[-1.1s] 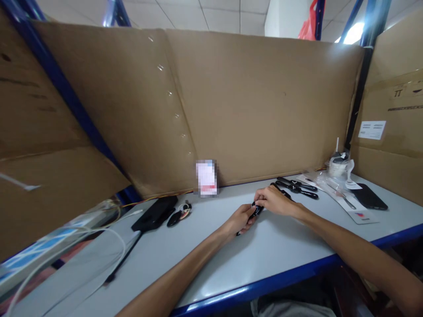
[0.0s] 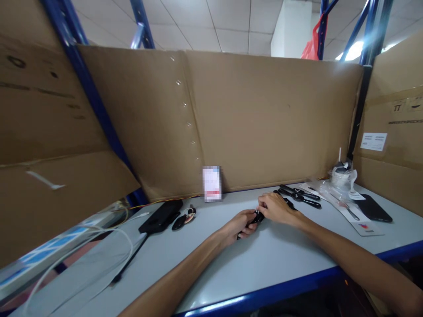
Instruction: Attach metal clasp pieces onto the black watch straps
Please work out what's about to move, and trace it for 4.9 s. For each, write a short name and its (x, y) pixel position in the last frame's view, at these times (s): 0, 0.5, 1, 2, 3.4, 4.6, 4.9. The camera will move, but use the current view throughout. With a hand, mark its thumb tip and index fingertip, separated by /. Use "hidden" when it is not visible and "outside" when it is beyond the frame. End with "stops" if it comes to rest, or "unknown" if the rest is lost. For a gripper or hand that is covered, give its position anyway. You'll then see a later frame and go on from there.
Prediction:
black strap with metal clasp: (258, 217) (257, 219) (257, 218) (258, 217) (260, 216) (259, 202) (260, 204)
left hand: (260, 216)/(259, 217) (260, 216)/(257, 217) (259, 216)/(257, 217) (258, 220)/(260, 217) (260, 219)/(257, 218) (263, 206)/(258, 210) (262, 207)/(259, 216)

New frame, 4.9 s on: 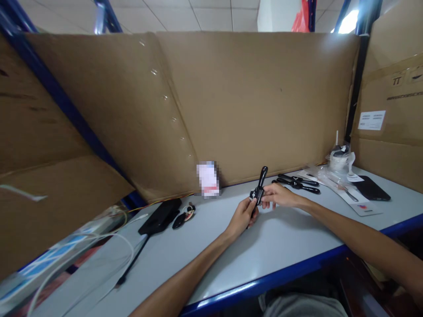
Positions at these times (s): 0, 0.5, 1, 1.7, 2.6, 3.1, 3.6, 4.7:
left hand: (260, 197)/(258, 206) (262, 196)/(260, 205) (261, 197)/(260, 206) (253, 191)/(260, 209) (253, 190)/(257, 210) (254, 191)/(258, 210) (261, 197)/(261, 207) (259, 196)/(256, 208)
right hand: (259, 201)/(261, 202) (255, 189)/(261, 199) (256, 190)/(260, 199) (256, 190)/(261, 199) (256, 189)/(262, 200) (257, 189)/(263, 201) (256, 188)/(261, 199) (291, 150)/(292, 145)

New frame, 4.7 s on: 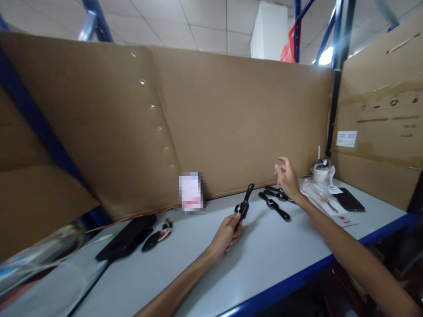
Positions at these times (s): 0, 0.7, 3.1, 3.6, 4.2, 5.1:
right hand: (275, 164)/(277, 158) (313, 153)/(323, 145) unknown

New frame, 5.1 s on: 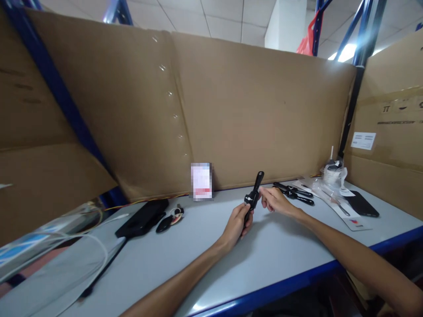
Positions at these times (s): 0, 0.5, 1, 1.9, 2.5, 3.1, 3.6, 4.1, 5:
black strap with metal clasp: (252, 200) (260, 208) (263, 207) (260, 203) (284, 198) (292, 203) stops
black strap with metal clasp: (298, 191) (298, 191) (298, 191) (298, 191) hidden hidden (289, 186) (277, 169) (238, 193)
right hand: (260, 187)/(261, 203) (252, 196)/(259, 209) (253, 196)/(259, 209) (254, 189)/(256, 200) (273, 189)/(277, 193) (284, 184)/(284, 186) (302, 193)/(303, 195) (282, 176)/(286, 182) (263, 207)/(262, 201)

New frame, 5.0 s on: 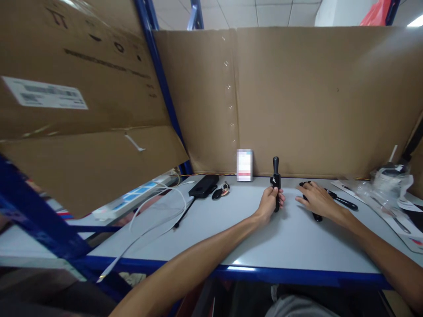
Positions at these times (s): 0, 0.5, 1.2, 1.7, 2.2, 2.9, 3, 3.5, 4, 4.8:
black strap with metal clasp: (276, 180) (286, 186) (290, 189) (291, 195) (289, 199) stops
left hand: (279, 184)/(282, 191) (286, 193)/(284, 199) (287, 195)/(286, 202) (285, 198)/(286, 205) (285, 201)/(283, 208) stops
right hand: (297, 199)/(296, 193) (310, 198)/(308, 188) (286, 194)/(287, 200) (289, 197)/(289, 202) (292, 199)/(291, 200) (296, 197)/(287, 197) (296, 197)/(286, 196) (297, 195)/(288, 194) (297, 196)/(285, 195) (297, 197)/(286, 198)

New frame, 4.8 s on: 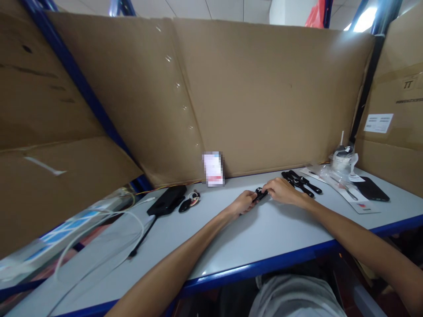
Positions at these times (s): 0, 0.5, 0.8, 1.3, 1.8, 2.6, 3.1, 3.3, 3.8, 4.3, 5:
black strap with metal clasp: (260, 194) (259, 194) (259, 196) (260, 197) (260, 196) (264, 196) (261, 193) (259, 192) (253, 187) stops
small black clasp piece: hidden hidden hidden hidden hidden (274, 174) (284, 190) (279, 196) (276, 198) stops
left hand: (260, 194)/(257, 201) (259, 194)/(256, 201) (260, 195)/(257, 202) (262, 195)/(257, 203) (260, 194)/(257, 202) (265, 194)/(258, 204) (262, 193)/(255, 203) (259, 191)/(253, 201) (249, 186)/(247, 197) (242, 188)/(241, 190) (248, 189)/(250, 192)
right hand: (269, 190)/(260, 193) (268, 188)/(259, 190) (262, 192)/(260, 193) (261, 193)/(259, 194) (272, 196)/(273, 199) (275, 172)/(275, 177) (286, 186)/(282, 187) (280, 193)/(278, 193) (283, 182)/(282, 184) (286, 179)/(286, 182) (295, 175)/(294, 176)

